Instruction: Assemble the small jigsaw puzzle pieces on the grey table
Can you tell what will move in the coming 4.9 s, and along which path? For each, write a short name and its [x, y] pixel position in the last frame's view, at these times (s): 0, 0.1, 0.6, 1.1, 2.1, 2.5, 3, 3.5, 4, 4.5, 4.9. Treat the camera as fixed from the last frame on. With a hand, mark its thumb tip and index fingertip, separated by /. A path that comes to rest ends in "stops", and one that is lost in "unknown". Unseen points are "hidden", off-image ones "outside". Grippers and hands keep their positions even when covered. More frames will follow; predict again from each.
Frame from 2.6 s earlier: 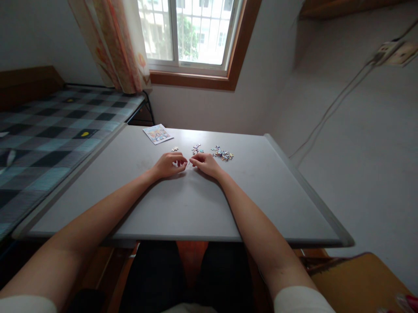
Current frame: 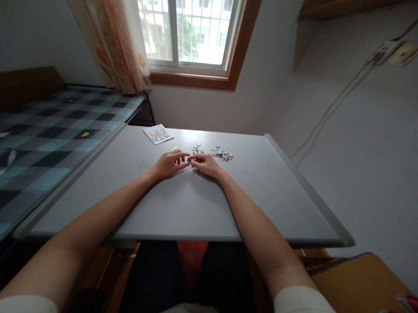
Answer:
pale yellow jigsaw puzzle piece: [176, 150] [176, 150] [176, 150] [176, 150] [176, 151] [177, 151] [179, 154] [180, 156] [182, 156] [187, 157] [188, 158]
small multicolored jigsaw puzzle piece: hidden hidden hidden hidden hidden hidden hidden hidden [204, 151] [191, 157] [191, 158]
left hand: [189, 165]/[190, 158] [189, 164]/[190, 159] [189, 164]/[190, 159] [188, 163]/[188, 162] [177, 156]/[175, 152] [176, 154]/[175, 151] [179, 156]/[180, 156] [182, 158]/[180, 155] [183, 159]/[183, 155] [187, 160]/[188, 155] [188, 163]/[190, 157]
right hand: [191, 163]/[187, 161] [191, 163]/[187, 161] [190, 162]/[188, 165] [191, 161]/[189, 165] [204, 152]/[202, 155] [204, 152]/[203, 155] [204, 153]/[203, 156] [206, 150]/[205, 156] [203, 149]/[203, 156] [190, 158]/[189, 161] [189, 160]/[190, 163]

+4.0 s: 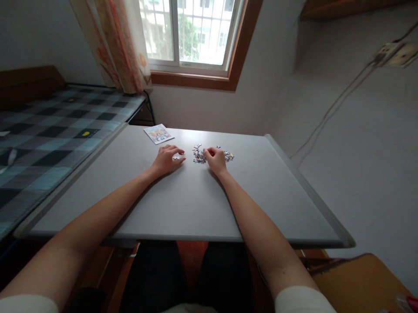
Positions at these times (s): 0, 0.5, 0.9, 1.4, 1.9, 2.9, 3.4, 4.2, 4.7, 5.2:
small multicolored jigsaw puzzle piece: [204, 151] [191, 157] stops
left hand: [184, 159]/[184, 155] [188, 160]/[189, 155] [189, 163]/[191, 157] [188, 161]/[188, 161] stops
right hand: [204, 150]/[204, 156] [191, 158]/[190, 161] [189, 160]/[191, 163] [191, 160]/[191, 164] [190, 159]/[191, 163] [191, 158]/[193, 164] [190, 160]/[192, 160] stops

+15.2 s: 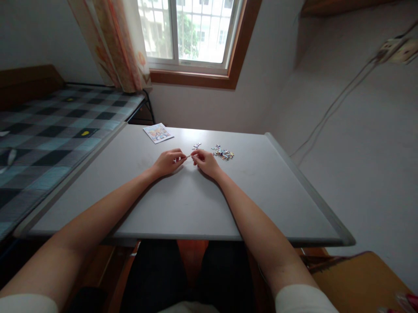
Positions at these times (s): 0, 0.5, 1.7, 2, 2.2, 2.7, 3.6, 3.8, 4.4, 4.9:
pale yellow jigsaw puzzle piece: [188, 156] [189, 157] [189, 157] [189, 157] [189, 158] [189, 157] [176, 157] [176, 157] hidden hidden
left hand: [186, 159]/[186, 162] [186, 160]/[187, 162] [186, 160]/[186, 162] [185, 160]/[187, 161] [186, 159]/[186, 161] [187, 158]/[187, 159] [179, 157]/[177, 150] [181, 158]/[174, 153] [179, 154]/[173, 158] [188, 159]/[184, 161]
right hand: [191, 158]/[191, 157] [192, 157]/[192, 159] [191, 158]/[192, 160] [191, 158]/[191, 160] [191, 159]/[191, 160] [191, 158]/[192, 160] [223, 146]/[222, 149] [226, 149]/[225, 151] [224, 145]/[224, 149] [186, 163]/[186, 165]

